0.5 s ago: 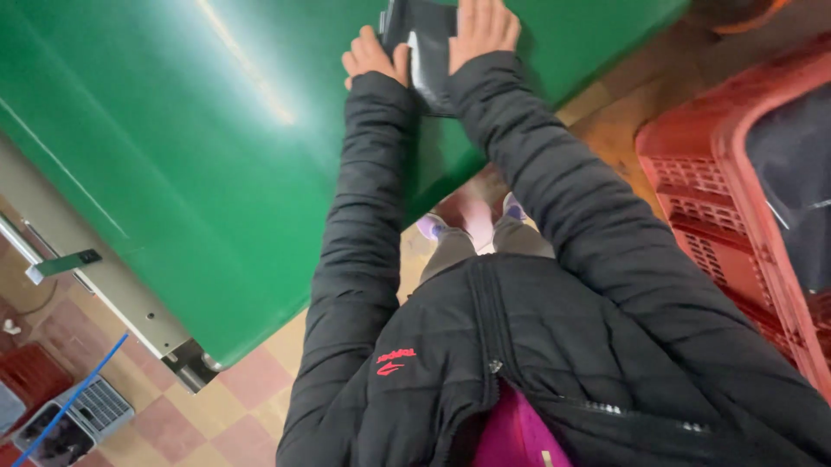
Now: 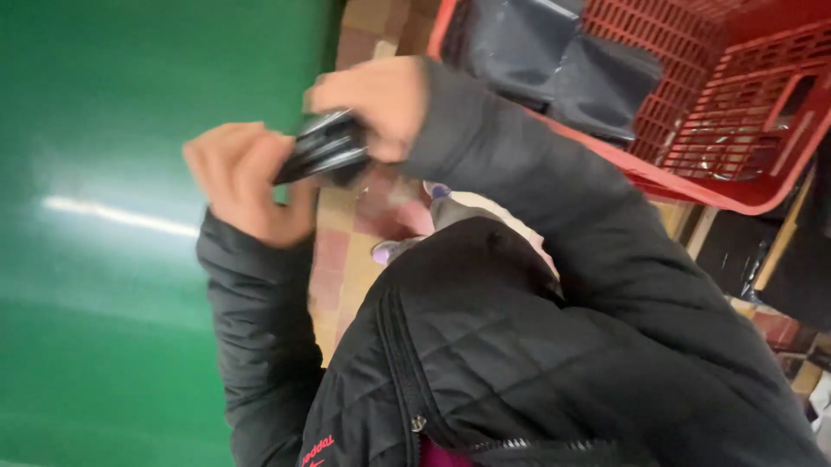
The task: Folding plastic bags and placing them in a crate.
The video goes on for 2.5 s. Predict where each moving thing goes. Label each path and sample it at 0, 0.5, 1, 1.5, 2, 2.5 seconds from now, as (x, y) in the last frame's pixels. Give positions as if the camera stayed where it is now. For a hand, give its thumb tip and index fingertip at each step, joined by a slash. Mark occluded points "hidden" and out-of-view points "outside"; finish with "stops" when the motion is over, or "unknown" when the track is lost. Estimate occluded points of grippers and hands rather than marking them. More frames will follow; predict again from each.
folded black plastic bag: (325, 148) (625, 68) (530, 51) (782, 66) stops
left hand: (286, 169)/(271, 146) (560, 133)/(590, 71) (503, 74)/(523, 26) (681, 134)/(701, 82) (436, 183)/(426, 183) (377, 139)/(343, 107)
right hand: (363, 127)/(324, 95) (606, 56)/(612, 29) (520, 57)/(521, 28) (718, 40)/(726, 37) (458, 99)/(458, 94) outside

